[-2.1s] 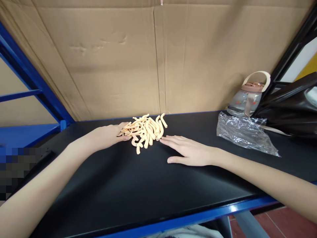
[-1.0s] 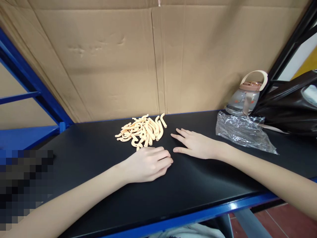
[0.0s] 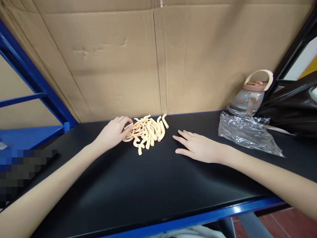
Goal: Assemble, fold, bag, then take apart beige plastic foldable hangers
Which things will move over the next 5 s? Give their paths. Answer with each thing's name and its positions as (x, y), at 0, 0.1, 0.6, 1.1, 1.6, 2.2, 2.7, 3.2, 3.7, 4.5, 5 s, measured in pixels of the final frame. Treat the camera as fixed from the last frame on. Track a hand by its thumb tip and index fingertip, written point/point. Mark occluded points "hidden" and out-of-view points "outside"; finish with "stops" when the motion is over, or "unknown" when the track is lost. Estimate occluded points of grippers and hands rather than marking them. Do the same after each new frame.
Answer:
beige plastic hanger hook: hidden hidden (121, 127) (113, 113) (129, 123) (171, 150) (176, 147) (179, 144) (183, 140) (182, 151) (182, 148)
left hand: (134, 125)/(132, 126) (135, 133)/(128, 134) (124, 128)/(121, 131) (111, 113)/(112, 115) (134, 124)/(134, 123) (153, 143)/(157, 143) (155, 146)/(155, 134) (155, 145)/(158, 136) (145, 140)/(154, 139) (165, 159)/(168, 158) (160, 160)/(163, 161)

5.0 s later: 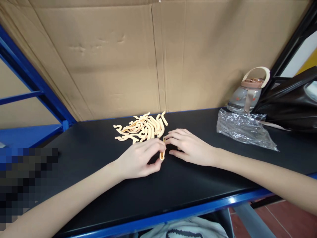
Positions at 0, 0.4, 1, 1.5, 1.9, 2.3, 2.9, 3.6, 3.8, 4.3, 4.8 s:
beige plastic hanger hook: (182, 144) (181, 142) (181, 140) (176, 137) (174, 144) (171, 146) (170, 147) (170, 148) (170, 146) (171, 148) (175, 146)
beige plastic hanger arm: (162, 151) (155, 148) (158, 151) (156, 152) (159, 150) (159, 149) (158, 150) (156, 151) stops
left hand: (160, 156)/(163, 156) (148, 149)/(145, 152) (164, 153)/(163, 153) (163, 152)/(160, 154) (163, 150)/(161, 152) (164, 149)/(161, 153) (164, 149)/(161, 153) (163, 152)/(160, 154) stops
right hand: (171, 153)/(165, 147) (173, 148)/(166, 143) (178, 145)/(188, 145) (175, 142)/(178, 140) (169, 149)/(173, 146) (167, 151)/(169, 149) (167, 152)/(168, 148) (166, 154)/(170, 149) (167, 153)/(170, 147) (168, 156)/(170, 150) (167, 158)/(169, 153)

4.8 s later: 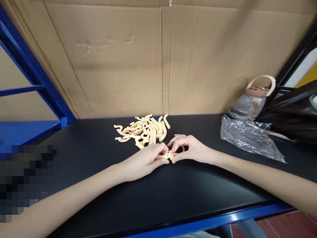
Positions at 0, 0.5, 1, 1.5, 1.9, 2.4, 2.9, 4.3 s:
beige plastic hanger hook: (178, 151) (178, 150) (176, 150) (171, 143) (169, 145) (175, 150) (176, 139) (178, 145)
left hand: (168, 159)/(163, 161) (168, 160)/(168, 155) (166, 158)/(166, 156) (167, 159)/(163, 158) (167, 160)/(160, 159) (167, 160)/(159, 158) (167, 159)/(159, 158) (167, 160)/(162, 159)
right hand: (171, 164)/(172, 158) (170, 164)/(171, 157) (170, 161)/(170, 155) (169, 159)/(170, 159) (173, 153)/(168, 151) (182, 159)/(183, 158) (184, 143)/(174, 147) (173, 156)/(176, 154)

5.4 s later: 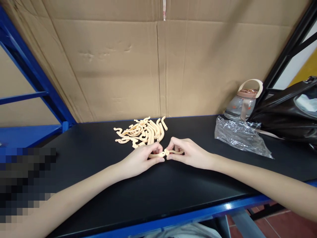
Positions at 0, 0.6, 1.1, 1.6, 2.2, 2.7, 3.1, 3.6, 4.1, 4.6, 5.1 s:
beige plastic hanger hook: (173, 151) (173, 154) (170, 151) (170, 151) (171, 151) (172, 154) (172, 156) (172, 158) (172, 163) (174, 158) (175, 155)
beige plastic hanger arm: (154, 156) (155, 156) (155, 156) (156, 155) (156, 155) (156, 156) (156, 157) (156, 158) (158, 162) (158, 158) (159, 157)
left hand: (164, 158)/(158, 158) (168, 157)/(163, 160) (168, 157)/(164, 159) (168, 157)/(163, 159) (167, 155)/(162, 157) (168, 157)/(163, 159) (167, 159)/(164, 160) (166, 161)/(154, 160) (168, 164)/(157, 165) (168, 163)/(168, 159) (166, 159)/(173, 156)
right hand: (167, 158)/(171, 154) (166, 162)/(168, 157) (166, 158)/(169, 152) (168, 157)/(169, 151) (169, 158)/(170, 152) (169, 161)/(170, 154) (169, 164)/(171, 157) (168, 166)/(172, 161) (171, 172)/(172, 165) (169, 167)/(168, 155) (169, 158)/(163, 147)

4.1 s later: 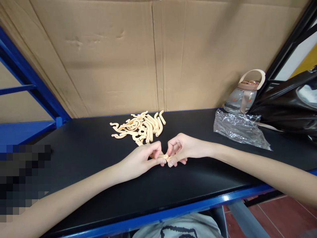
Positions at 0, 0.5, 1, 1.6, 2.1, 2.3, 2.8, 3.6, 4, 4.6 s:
beige plastic hanger hook: (169, 157) (171, 152) (172, 150) (172, 151) (171, 144) (171, 146) (174, 145) (170, 142) (164, 134) (164, 134)
beige plastic hanger arm: hidden hidden hidden hidden (160, 124) (160, 124) (165, 127) (169, 134) (176, 142) (169, 140)
left hand: (165, 159)/(153, 159) (165, 157)/(165, 153) (163, 154)/(170, 150) (162, 157)/(164, 158) (162, 157)/(167, 155) (162, 159)/(167, 157) (162, 158)/(166, 158) (160, 153)/(160, 152) (161, 147)/(152, 145) (155, 143)/(155, 143)
right hand: (168, 167)/(169, 159) (166, 162)/(165, 149) (166, 153)/(160, 142) (170, 155)/(157, 143) (169, 137)/(161, 131) (167, 139)/(160, 131) (169, 137)/(161, 134) (168, 134)/(168, 135) (167, 146)/(163, 145) (170, 146)/(172, 141)

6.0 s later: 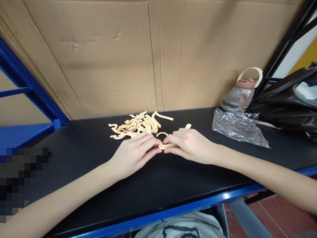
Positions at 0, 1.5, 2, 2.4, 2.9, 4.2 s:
beige plastic hanger hook: (162, 135) (162, 135) (154, 126) (160, 131) (164, 135) (167, 135)
beige plastic hanger arm: hidden (135, 150) (146, 155) (145, 160) (145, 151) (141, 150)
beige plastic hanger arm: (175, 141) (182, 144) (181, 143) (181, 141) (180, 142) (180, 146)
left hand: (160, 150)/(161, 147) (156, 148)/(151, 149) (158, 139)/(155, 142) (163, 146)/(164, 143) (162, 150)/(161, 157) (160, 148)/(159, 156)
right hand: (164, 150)/(166, 146) (169, 148)/(167, 148) (166, 149)/(166, 147) (166, 149)/(168, 150) (166, 150)/(166, 151) (163, 154)/(165, 154)

